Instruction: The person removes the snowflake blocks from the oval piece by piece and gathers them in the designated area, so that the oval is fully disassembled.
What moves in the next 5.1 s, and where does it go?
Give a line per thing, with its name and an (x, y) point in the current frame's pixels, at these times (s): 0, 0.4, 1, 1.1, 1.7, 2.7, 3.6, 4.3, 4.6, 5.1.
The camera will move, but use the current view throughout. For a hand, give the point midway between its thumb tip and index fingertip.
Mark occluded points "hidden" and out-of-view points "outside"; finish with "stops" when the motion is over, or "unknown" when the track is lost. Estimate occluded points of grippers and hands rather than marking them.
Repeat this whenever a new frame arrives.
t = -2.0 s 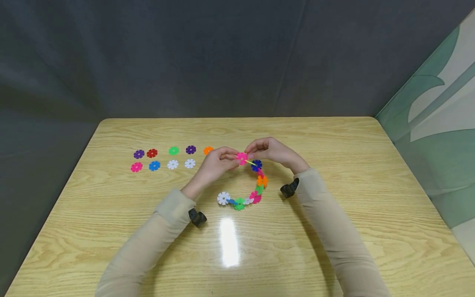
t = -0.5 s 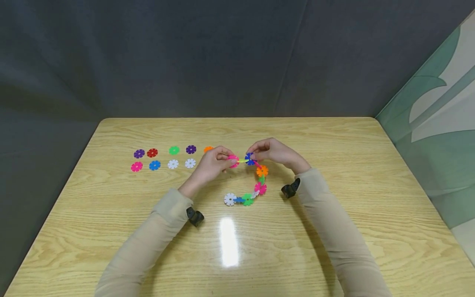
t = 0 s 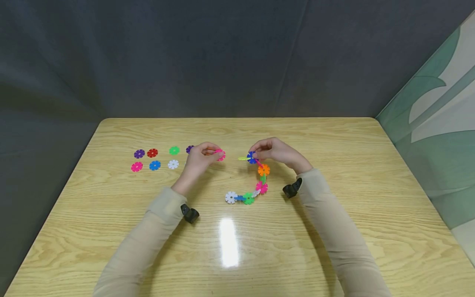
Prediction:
pink snowflake block: (220, 155) (209, 155) (209, 161) stops
yellow snowflake block: (244, 159) (245, 158) (246, 158) (245, 158) (244, 158) (241, 161) (233, 155) (219, 150) stops
left hand: (227, 151) (215, 153) (212, 160) (212, 160) (215, 157) (249, 161) (242, 155) (226, 149) stops

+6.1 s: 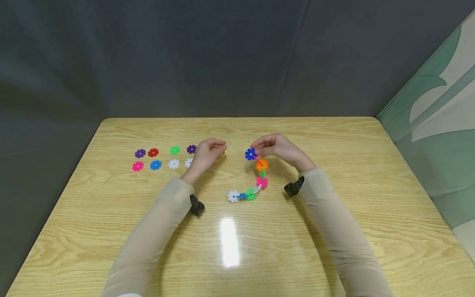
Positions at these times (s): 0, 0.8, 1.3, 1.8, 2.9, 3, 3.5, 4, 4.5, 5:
dark blue snowflake block: (251, 154) (245, 155) (237, 154) (238, 153) (224, 160) (222, 161) (223, 162) stops
pink snowflake block: (258, 158) (252, 159) (246, 157) (248, 156) (250, 153) (250, 152) (249, 153) (248, 153) (247, 153) (245, 156)
orange snowflake block: (262, 165) (257, 166) (251, 160) (253, 157) (256, 156) (255, 156) (256, 156) (255, 156) stops
green snowflake block: (263, 174) (259, 175) (256, 168) (258, 166) stops
multicolored snowflake block chain: (251, 195) (249, 197) (249, 192) (252, 189) (254, 187) (254, 187) (254, 187) (252, 187) (252, 188) (259, 189)
left hand: (232, 145) (250, 153) (244, 152) (245, 153) (229, 159) (227, 159) (227, 161) (227, 161) (231, 155) (248, 154)
right hand: (259, 150) (256, 154) (257, 159) (259, 156) (261, 155) (261, 155) (261, 155) (260, 155) stops

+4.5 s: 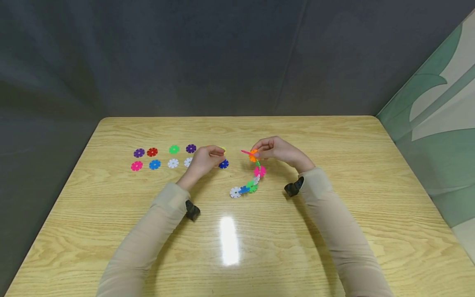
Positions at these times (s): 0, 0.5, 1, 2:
pink snowflake block: (247, 153) (245, 156) (242, 160) (222, 156)
multicolored snowflake block chain: (252, 187) (259, 189) (261, 192) (258, 187)
left hand: (230, 155) (248, 154) (252, 161) (229, 155)

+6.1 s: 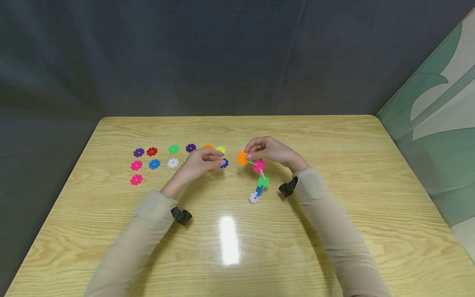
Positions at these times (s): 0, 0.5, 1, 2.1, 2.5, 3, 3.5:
orange snowflake block: (243, 158) (237, 163) (230, 161) (227, 151) (226, 156) (223, 155) (208, 158)
green snowflake block: (251, 163) (246, 167) (239, 165) (235, 155) (235, 159) (237, 159) (240, 157)
multicolored snowflake block chain: (263, 182) (259, 186) (251, 185) (250, 173) (252, 176) (254, 176) (256, 174)
left hand: (229, 158) (241, 161) (234, 159) (234, 151) (232, 156) (230, 155) (215, 154)
right hand: (252, 155) (248, 159) (250, 166) (249, 156) (250, 160) stops

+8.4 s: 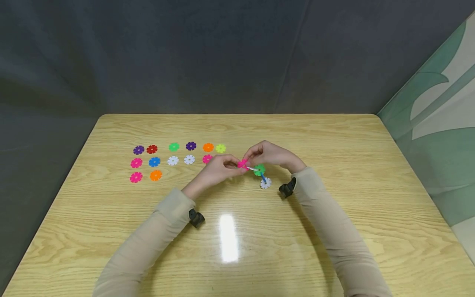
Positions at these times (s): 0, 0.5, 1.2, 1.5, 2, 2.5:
green snowflake block: hidden hidden hidden (220, 164) (201, 162) (184, 164)
multicolored snowflake block chain: (259, 170) (260, 173) (267, 171) stops
left hand: (250, 169) (250, 170) (246, 168) (234, 164) (214, 160) (192, 161)
right hand: (250, 164) (249, 166) (256, 163) (260, 157) stops

